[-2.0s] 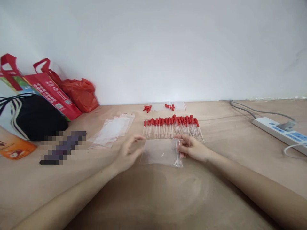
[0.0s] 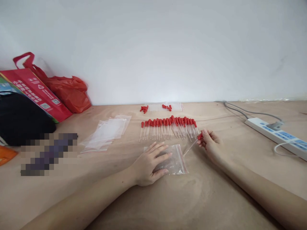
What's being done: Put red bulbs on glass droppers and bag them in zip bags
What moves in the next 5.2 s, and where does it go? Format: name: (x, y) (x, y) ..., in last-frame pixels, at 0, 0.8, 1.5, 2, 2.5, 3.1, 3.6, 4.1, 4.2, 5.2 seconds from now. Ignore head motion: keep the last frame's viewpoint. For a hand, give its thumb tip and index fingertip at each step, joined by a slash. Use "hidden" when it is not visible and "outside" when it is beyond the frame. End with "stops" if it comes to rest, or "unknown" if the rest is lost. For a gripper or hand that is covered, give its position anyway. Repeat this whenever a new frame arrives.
clear zip bag: (165, 160) (165, 160) (172, 155) stops
glass dropper with red bulb: (193, 144) (171, 157) (174, 154) (172, 156) (171, 155) (171, 155) (171, 155) (171, 154) (171, 154) (173, 157)
glass dropper with red bulb: hidden hidden hidden hidden (196, 129) (189, 124) (199, 137) (180, 145) (175, 149) (172, 153)
left hand: (166, 172)/(173, 156) (166, 170)/(172, 152) (164, 170)/(168, 154) (162, 165)/(167, 156) (162, 162)/(167, 155) (161, 163)/(167, 156) (161, 163)/(167, 152) (162, 164)/(165, 149) (162, 164)/(166, 149) (162, 164)/(164, 155)
right hand: (203, 130)/(202, 135) (182, 157)/(182, 155) (187, 152)/(189, 151) (185, 157)/(181, 154) (193, 123)/(191, 123) (190, 111)/(190, 115) (209, 125)/(208, 129) (190, 143)/(191, 140) (187, 147)/(188, 144) (194, 125)/(196, 121)

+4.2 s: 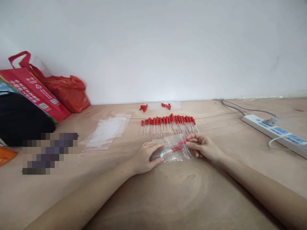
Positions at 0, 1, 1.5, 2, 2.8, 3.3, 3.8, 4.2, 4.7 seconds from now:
glass dropper with red bulb: (175, 146) (172, 150) (171, 150) (171, 149) (173, 150) stops
glass dropper with red bulb: hidden (198, 127) (199, 132) (181, 140) (172, 148) stops
glass dropper with red bulb: hidden hidden hidden hidden (194, 126) (194, 126) (197, 135) (181, 140) (174, 146)
right hand: (186, 143)/(187, 140) (192, 122)/(195, 119) (202, 126)/(206, 122) (189, 136)/(193, 135) (192, 128)/(192, 129) (191, 118)/(193, 118) (206, 124)/(207, 125) (189, 137)/(190, 136) (182, 140)/(184, 142)

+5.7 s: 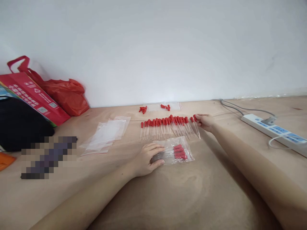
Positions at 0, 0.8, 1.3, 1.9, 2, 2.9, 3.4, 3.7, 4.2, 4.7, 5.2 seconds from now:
clear zip bag: (172, 151) (172, 150) (172, 150) (173, 152) (173, 152) (204, 125) hidden hidden hidden (208, 125) (208, 125)
clear zip bag: hidden hidden hidden hidden hidden (114, 129) (114, 129) (114, 128) (149, 137) (165, 154) (166, 154)
glass dropper with red bulb: (198, 126) (189, 137) (172, 146) hidden hidden hidden hidden hidden hidden hidden hidden
glass dropper with red bulb: (194, 127) (194, 127) (194, 127) (194, 127) (194, 127) (194, 127) (194, 126) (194, 126) (202, 123) (200, 147) (197, 155)
left hand: (164, 162)/(167, 151) (163, 162)/(167, 148) (163, 161)/(167, 148) (164, 163)/(170, 151) (164, 163)/(171, 151) (162, 161)/(167, 145) (125, 129)/(114, 126) (120, 132)/(117, 133) (141, 143)/(147, 143) (167, 181)/(174, 162) unknown
right hand: (193, 116)/(194, 118) (197, 131)/(199, 133) (179, 143)/(180, 143) (182, 143)/(181, 144) (181, 145)/(182, 144) (210, 128)/(225, 124) (193, 124)/(194, 125) (190, 124)/(195, 126) (198, 125)/(202, 114) (193, 140)/(195, 132) (179, 153)/(181, 150)

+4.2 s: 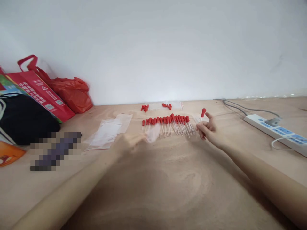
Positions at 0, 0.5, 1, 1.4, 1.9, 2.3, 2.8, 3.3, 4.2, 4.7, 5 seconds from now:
clear zip bag: (149, 134) (164, 150) (164, 150) (169, 154) hidden hidden hidden (173, 152) (171, 154) (172, 155) (172, 151)
glass dropper with red bulb: (201, 121) (198, 144) (194, 152) (192, 152) (208, 129) (198, 140) (186, 145) (174, 152) (170, 155) (171, 156) (171, 153)
glass dropper with red bulb: hidden hidden hidden hidden hidden hidden hidden hidden hidden (197, 136) (189, 137)
left hand: (141, 140)/(147, 141) (165, 177)/(173, 159) unknown
right hand: (198, 124)/(202, 112) (192, 138)/(195, 131) (178, 150)/(180, 148) (188, 168)/(183, 152) (209, 122)/(205, 132) (204, 127)/(202, 131) (188, 145)/(192, 144) (183, 154)/(184, 153) unknown

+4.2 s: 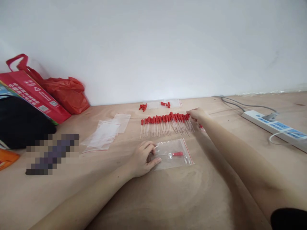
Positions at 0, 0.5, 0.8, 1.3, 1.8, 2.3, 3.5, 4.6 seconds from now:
glass dropper with red bulb: hidden (197, 134) (189, 135) (172, 149) stops
glass dropper with red bulb: hidden hidden hidden hidden (190, 123) (199, 124) (170, 147) (170, 148)
left hand: (160, 159)/(155, 156) (161, 162)/(165, 153) (162, 159)/(165, 146) (162, 160)/(166, 145) (161, 161)/(167, 155) (161, 161)/(162, 153) (161, 160)/(165, 148) (160, 157)/(161, 151)

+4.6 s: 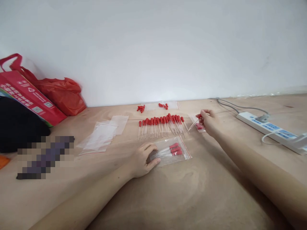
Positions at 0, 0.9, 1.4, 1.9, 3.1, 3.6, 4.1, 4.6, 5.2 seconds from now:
clear zip bag: (169, 151) (168, 152) (169, 151) (169, 151) (169, 151) (169, 150) (169, 151) (169, 151) (174, 147)
glass dropper with red bulb: (194, 123) (172, 144) (167, 146) (167, 146) (167, 146) (166, 145) hidden hidden hidden
glass dropper with red bulb: (185, 125) (185, 125) (186, 125) (188, 123) (191, 137) (190, 138) (173, 147) hidden hidden
left hand: (158, 159)/(159, 152) (158, 159)/(160, 150) (158, 160)/(165, 152) (159, 160)/(165, 152) (159, 159)/(164, 152) (159, 159)/(164, 149) (159, 159)/(163, 149) (159, 159)/(163, 149) (159, 159)/(163, 145)
right hand: (199, 112)/(200, 113) (177, 141)/(181, 140) (184, 121)/(186, 120) (179, 118)/(182, 119) (194, 133)/(198, 130) (194, 134)/(198, 135) (180, 146)/(179, 142) (179, 143)/(176, 151) (183, 140)/(188, 140)

